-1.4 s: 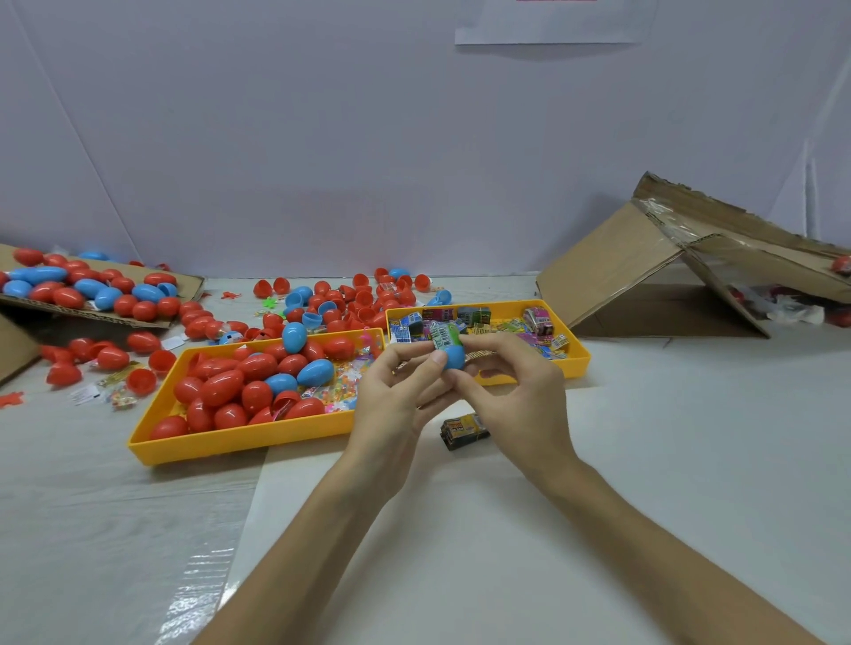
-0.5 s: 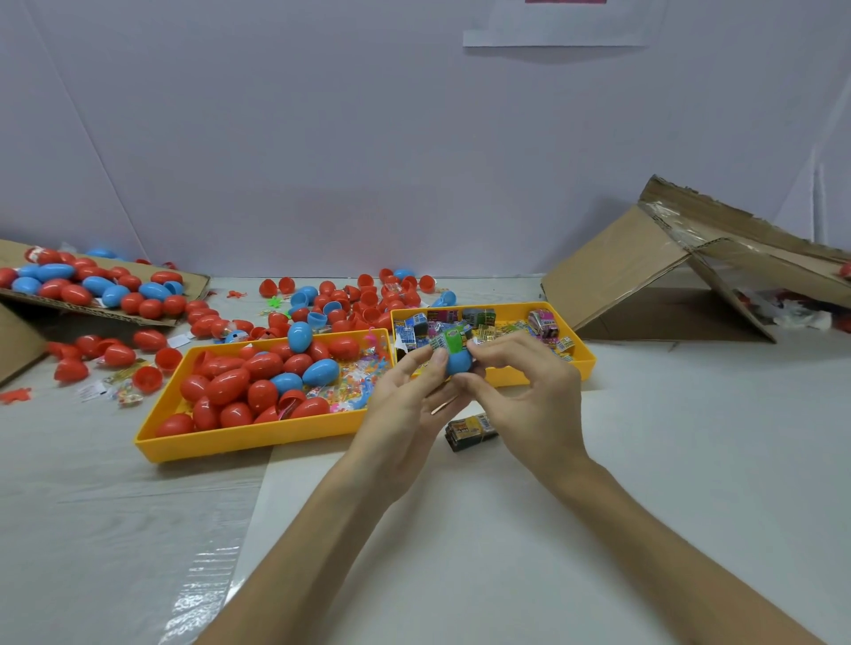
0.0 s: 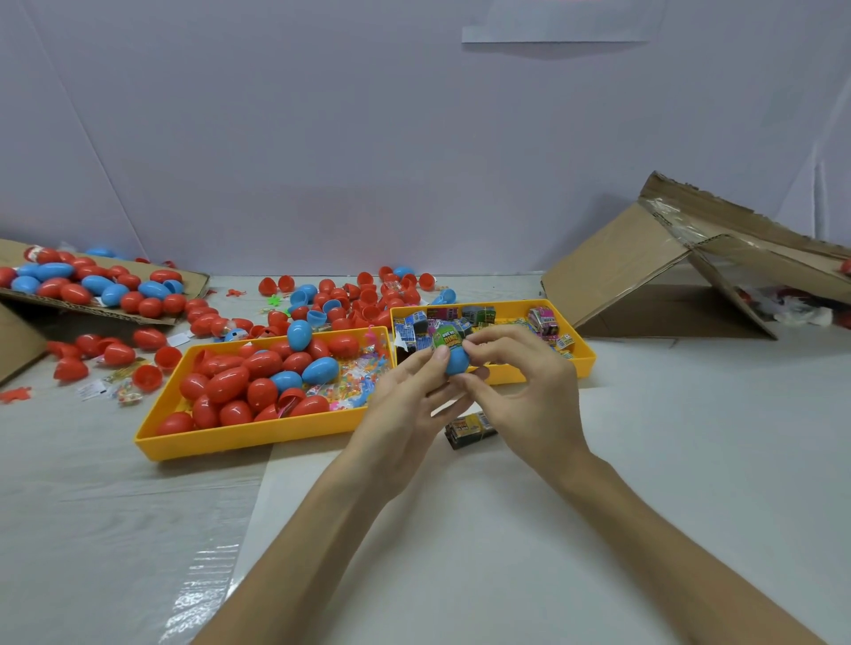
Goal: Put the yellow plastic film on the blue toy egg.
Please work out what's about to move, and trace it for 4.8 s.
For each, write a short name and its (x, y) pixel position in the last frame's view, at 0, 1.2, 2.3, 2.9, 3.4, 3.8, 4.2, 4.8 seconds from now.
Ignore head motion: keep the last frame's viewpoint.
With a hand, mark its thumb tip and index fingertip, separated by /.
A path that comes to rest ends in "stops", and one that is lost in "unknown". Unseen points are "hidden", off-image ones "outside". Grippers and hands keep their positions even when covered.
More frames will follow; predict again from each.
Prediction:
left hand: (449, 348)/(468, 348) (450, 350)/(476, 350) (448, 345)/(469, 337) (435, 339)/(450, 321) (440, 347)/(445, 327) (445, 347)/(448, 326) (447, 346)/(452, 323) (447, 344)/(455, 327)
right hand: (463, 373)/(471, 350) (459, 369)/(468, 333) (465, 363)/(470, 329) (463, 364)/(468, 330) (461, 367)/(467, 328) (454, 371)/(462, 317) (464, 369)/(472, 329) (476, 353)/(472, 340)

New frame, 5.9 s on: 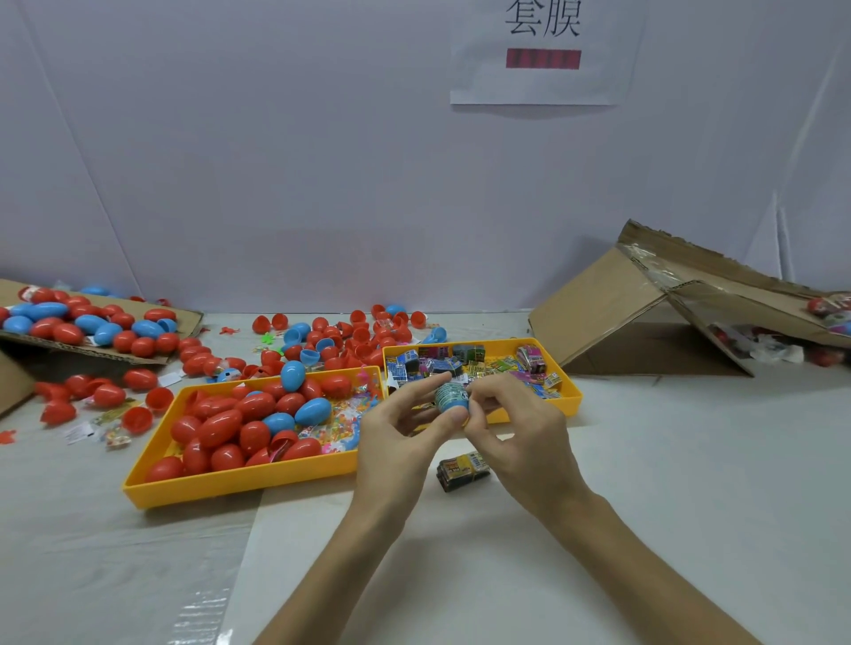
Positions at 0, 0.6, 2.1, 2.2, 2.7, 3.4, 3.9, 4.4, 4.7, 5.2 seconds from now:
blue plastic toy egg: (452, 400) (476, 395) (822, 409) stops
green printed film sleeve: (451, 396) (482, 395) (825, 408) stops
pink printed film sleeve: hidden hidden hidden hidden (494, 452) (470, 430) (460, 430) (460, 428) (454, 426) (456, 413)
left hand: (465, 406)/(451, 368) (466, 414)/(457, 369) (471, 476)/(474, 426) (470, 475)/(473, 427) (470, 476)/(471, 427) (464, 430)/(468, 422) (458, 424)/(460, 421) (455, 422)/(459, 422) (449, 410)/(449, 416) (440, 402)/(449, 409)
right hand: (474, 397)/(472, 400) (479, 383)/(481, 376) (474, 459)/(492, 464) (480, 458)/(497, 462) (506, 446)/(515, 447) (476, 423)/(477, 413) (511, 371)/(507, 368) (520, 356)/(510, 339) (451, 408)/(460, 407) (463, 401)/(465, 402)

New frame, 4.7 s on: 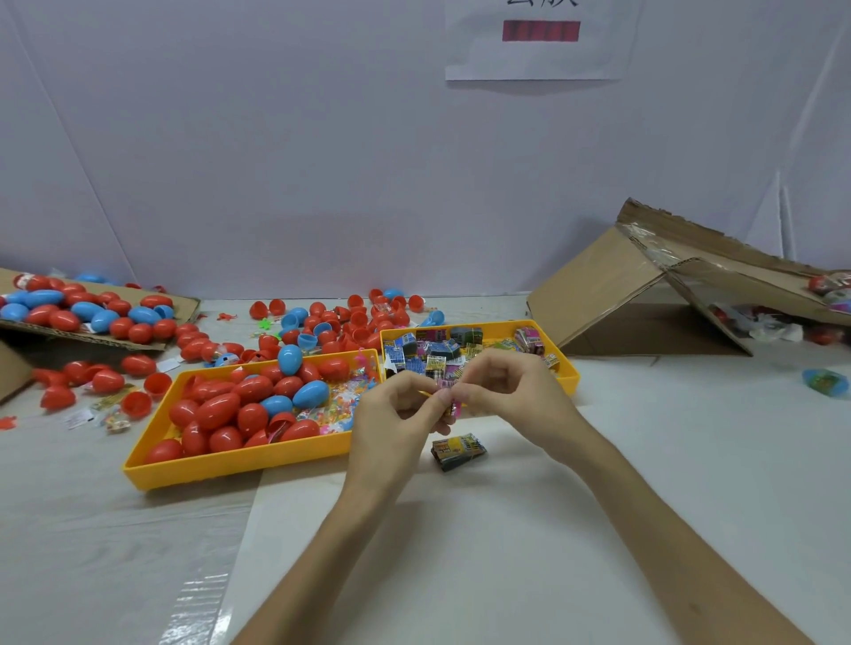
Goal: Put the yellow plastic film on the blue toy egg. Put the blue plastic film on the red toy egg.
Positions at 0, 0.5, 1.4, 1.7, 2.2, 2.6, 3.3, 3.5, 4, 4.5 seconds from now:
pink printed film sleeve: (451, 406) (453, 393) (445, 393) (449, 406) (455, 400) (473, 385) (451, 371) (448, 368) (444, 375) (459, 365)
blue plastic toy egg: (310, 395) (310, 395) (310, 395) (310, 395) (310, 395) (319, 391) (398, 360) (407, 367) (421, 385) (435, 381)
left hand: (445, 391)/(446, 396) (437, 382)/(446, 390) (434, 387)/(432, 392) (436, 393)/(439, 393) (438, 395)/(443, 390) (327, 385)/(318, 356) (389, 353)/(392, 339) (401, 358)/(403, 349) (430, 373)/(430, 368) (442, 384)/(438, 356)
right hand: (448, 387)/(456, 387) (460, 381)/(461, 382) (449, 392)/(452, 373) (444, 384)/(441, 403) (455, 386)/(450, 395) (472, 372)/(468, 375) (472, 368)/(455, 362) (471, 369)/(449, 360) (456, 376)/(446, 365) (462, 369)/(465, 339)

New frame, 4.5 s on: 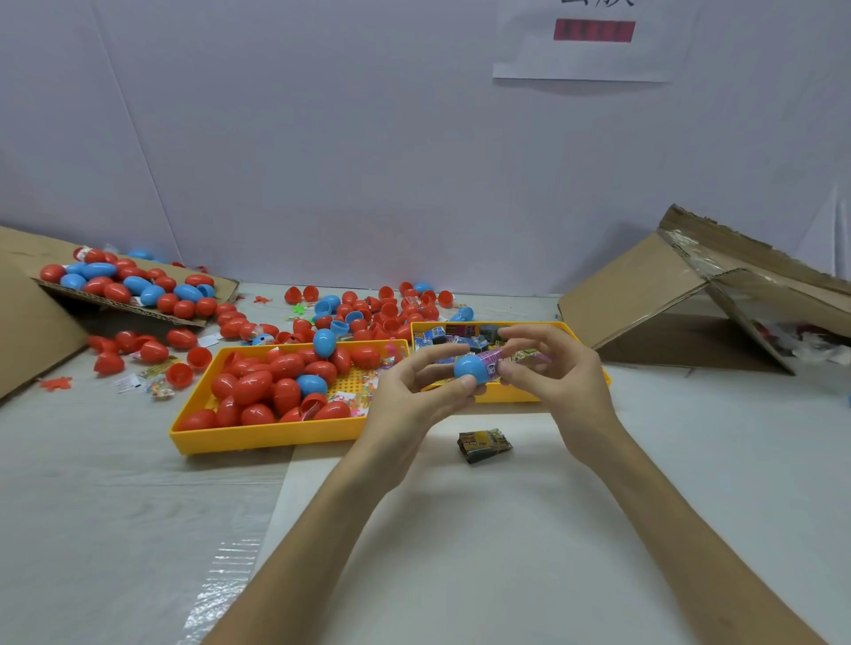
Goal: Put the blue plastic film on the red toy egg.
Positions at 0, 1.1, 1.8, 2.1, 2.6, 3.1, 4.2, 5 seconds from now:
pink printed film sleeve: (493, 359) (481, 367) (481, 369) (483, 374) (476, 350) (469, 337) (467, 342) (463, 342)
left hand: (475, 376)/(472, 348) (469, 373)/(467, 346) (472, 376)/(468, 347) (481, 380)/(484, 354) (467, 362)/(461, 339) (459, 357)/(459, 342) (455, 350)/(480, 354) (457, 352)/(488, 356)
right hand: (496, 363)/(501, 333) (485, 371)/(488, 360) (485, 371)/(487, 362) (483, 373)/(484, 358) (479, 366)/(496, 364) (471, 374)/(488, 343) (472, 371)/(483, 347) (475, 375)/(482, 347)

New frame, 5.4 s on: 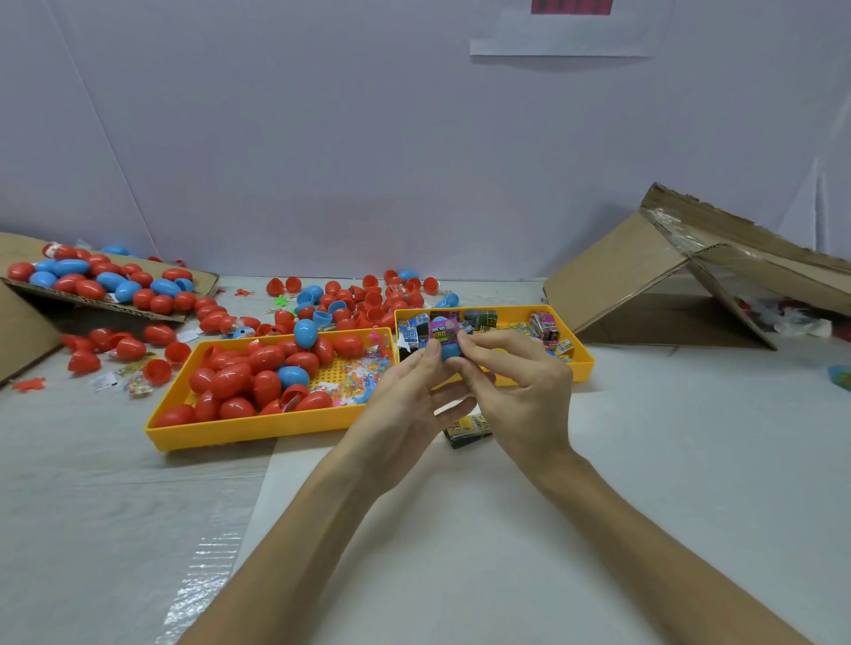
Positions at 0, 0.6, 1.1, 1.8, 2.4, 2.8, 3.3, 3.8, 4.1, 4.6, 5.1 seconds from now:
pink printed film sleeve: (444, 330) (443, 335) (439, 329) (439, 334) (442, 336) (441, 336) (441, 345) (441, 352) (454, 360) stops
left hand: (440, 339)/(470, 341) (430, 338)/(470, 339) (434, 332)/(474, 340) (431, 343)/(477, 345) (435, 336)/(450, 333) (434, 335)/(453, 340) (433, 336)/(451, 325) (427, 342)/(452, 357) (445, 346)/(461, 358) (443, 338)/(453, 351) (440, 338)/(451, 344)
right hand: (461, 357)/(463, 334) (454, 358)/(462, 319) (458, 353)/(462, 318) (457, 356)/(458, 323) (453, 360)/(457, 334) (456, 359)/(456, 335) (465, 345)/(457, 314) (456, 354)/(446, 331) (463, 348)/(460, 338) (463, 353)/(458, 344) (461, 353)/(460, 337)

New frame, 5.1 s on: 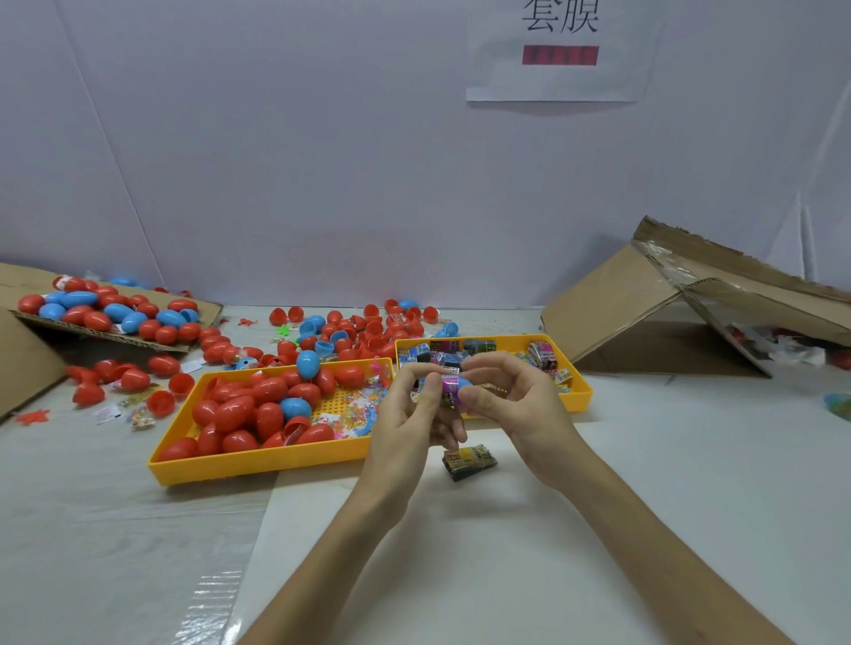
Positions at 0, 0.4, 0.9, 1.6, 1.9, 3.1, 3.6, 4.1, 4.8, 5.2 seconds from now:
pink printed film sleeve: (449, 390) (449, 392) (449, 384) (452, 385) (451, 386) (463, 371) (623, 223) hidden hidden hidden
blue plastic toy egg: (447, 390) (448, 392) (445, 385) (448, 387) (449, 387) (458, 369) (623, 229) hidden hidden hidden
blue plastic toy egg: (307, 364) (307, 364) (307, 364) (307, 364) (307, 364) (307, 364) (307, 364) (307, 364) (346, 352) hidden
left hand: (440, 372)/(451, 377) (439, 371)/(453, 386) (456, 379)/(456, 366) (455, 383)/(449, 389) (457, 388)/(449, 390) (445, 374)/(432, 359) (397, 359)/(408, 369) (348, 373)/(343, 345) (351, 341)/(367, 337) (483, 461)/(458, 428)
right hand: (461, 387)/(459, 370) (460, 392)/(461, 383) (466, 380)/(458, 370) (467, 376)/(454, 365) (467, 377)/(454, 367) (480, 369)/(471, 350) (627, 253)/(606, 244) (472, 442)/(468, 431) (463, 454)/(455, 447) (481, 455)/(471, 452)

